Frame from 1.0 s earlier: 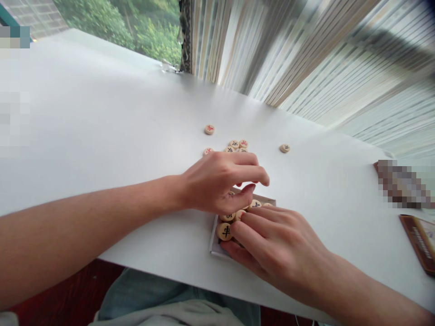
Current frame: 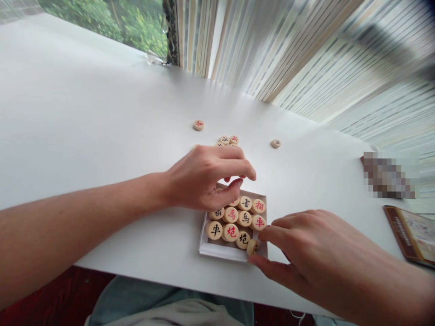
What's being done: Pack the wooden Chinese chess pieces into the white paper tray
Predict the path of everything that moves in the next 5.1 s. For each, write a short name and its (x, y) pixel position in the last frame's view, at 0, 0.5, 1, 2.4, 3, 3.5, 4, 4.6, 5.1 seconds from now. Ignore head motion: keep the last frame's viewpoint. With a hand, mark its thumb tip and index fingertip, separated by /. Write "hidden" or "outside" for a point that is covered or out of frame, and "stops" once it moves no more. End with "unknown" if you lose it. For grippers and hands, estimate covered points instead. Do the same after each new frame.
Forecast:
wooden chess piece with black 炮: (253, 246) (252, 246) (250, 245) (246, 239) (245, 239) (245, 238) (245, 236) stops
right hand: (259, 249)/(273, 261) (259, 247)/(271, 260) (259, 247)/(265, 254) (253, 241)/(261, 253) (253, 243)/(263, 258) (249, 242)/(263, 257) (250, 238)/(263, 255) (244, 238)/(263, 259) (232, 237)/(247, 250)

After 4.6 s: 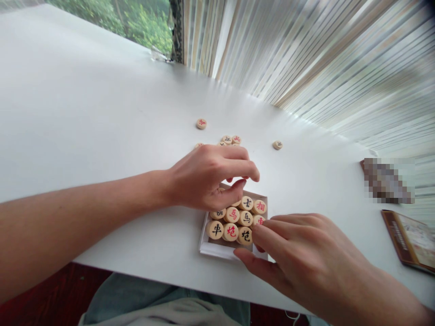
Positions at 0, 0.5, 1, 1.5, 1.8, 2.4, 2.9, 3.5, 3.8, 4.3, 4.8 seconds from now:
wooden chess piece with red 兵: hidden hidden hidden hidden hidden (247, 161) (247, 161) (247, 161) (247, 161) (246, 163) (256, 163)
left hand: (239, 178)/(253, 185) (238, 178)/(253, 184) (238, 179)/(253, 185) (238, 179)/(252, 185) (239, 173)/(254, 182) (231, 147)/(240, 153) (223, 132)/(231, 138) (222, 134)/(227, 137) (227, 143)/(232, 146) (229, 146)/(235, 149) (228, 148)/(236, 150)
right hand: (246, 239)/(264, 260) (233, 237)/(247, 250) (223, 230)/(241, 247) (234, 233)/(263, 252) (262, 200)/(299, 215) (278, 165)/(304, 184) (273, 160)/(280, 171) (277, 152)/(274, 158) (254, 164)/(248, 160) (244, 168)/(238, 159) (250, 165)/(248, 161)

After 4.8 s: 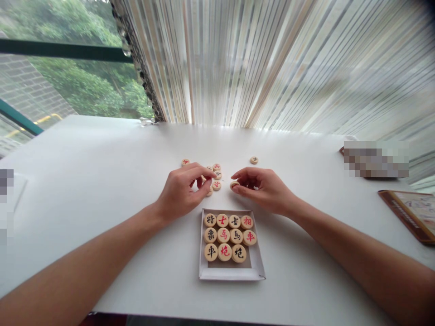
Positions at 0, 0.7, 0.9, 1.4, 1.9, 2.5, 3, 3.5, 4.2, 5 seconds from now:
wooden chess piece with red 兵: (235, 186) (229, 190) (230, 190) (229, 189) (230, 191) (233, 197) (231, 191) (231, 187) (232, 190) (232, 194)
left hand: (209, 180)/(215, 180) (231, 195)/(228, 193) (231, 194)/(229, 192) (232, 191)/(231, 183) (233, 199)/(235, 183) (235, 208)/(242, 196) (230, 200)/(239, 183) (227, 196)/(233, 183) (231, 199)/(234, 187) (233, 208)/(239, 188)
right hand: (231, 188)/(231, 184) (229, 193)/(231, 189) (228, 199)/(232, 193) (230, 193)/(228, 184) (228, 199)/(226, 189) (228, 210)/(236, 203) (230, 201)/(226, 191) (233, 197)/(229, 181) (231, 210)/(227, 185) (229, 211)/(224, 196)

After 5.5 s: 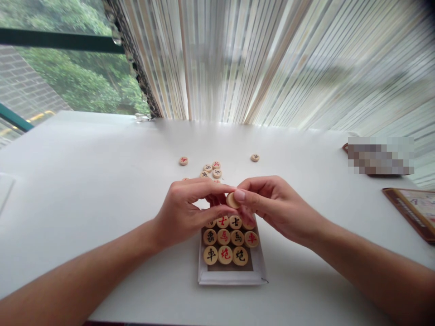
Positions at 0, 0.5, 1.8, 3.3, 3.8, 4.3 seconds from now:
wooden chess piece with red 兵: (233, 199) (232, 198) (235, 201) (257, 260) (255, 259) (253, 258)
left hand: (239, 215)/(242, 196) (241, 213)/(238, 193) (228, 209)/(235, 208) (225, 210)/(236, 211) stops
right hand: (231, 201)/(236, 212) (232, 213)/(232, 208) (233, 220)/(223, 205) (263, 269)/(260, 265) (260, 264)/(257, 263) (258, 263)/(258, 271)

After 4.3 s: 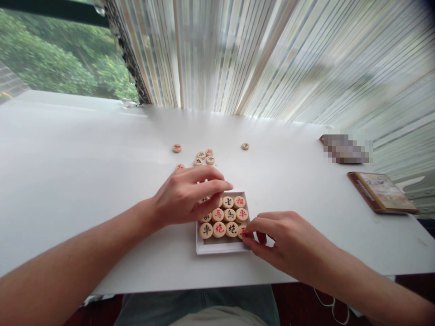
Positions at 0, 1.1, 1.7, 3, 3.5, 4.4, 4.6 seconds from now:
wooden chess piece with red 兵: hidden (209, 170) (212, 172) (211, 160) stops
left hand: (221, 190)/(230, 191) (183, 143)/(187, 143) (186, 146)/(191, 147) (217, 165)/(213, 158) (215, 157)/(212, 162) (218, 160)/(215, 157) (214, 157)/(213, 152)
right hand: (247, 235)/(247, 242) (215, 159)/(211, 161) (214, 175)/(206, 180) (212, 161)/(209, 156) (214, 158)/(215, 158) (212, 160)/(216, 159) (214, 156)/(214, 155)

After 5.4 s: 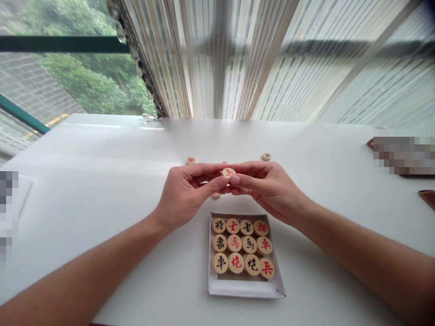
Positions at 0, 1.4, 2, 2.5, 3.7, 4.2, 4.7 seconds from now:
wooden chess piece with red 兵: (228, 174) (233, 181) (232, 184) (228, 175) (229, 179) (233, 185) (232, 185)
left hand: (237, 183)/(233, 167) (233, 191)/(236, 174) (232, 194)/(240, 177) (227, 183)/(234, 165) (236, 193)/(232, 170) (235, 195)/(239, 177) (237, 198)/(239, 180)
right hand: (229, 180)/(223, 169) (226, 195)/(231, 183) (228, 188)/(226, 186) (228, 187)/(223, 171) (230, 179)/(229, 186) (226, 199)/(232, 193) (227, 190)/(236, 195)

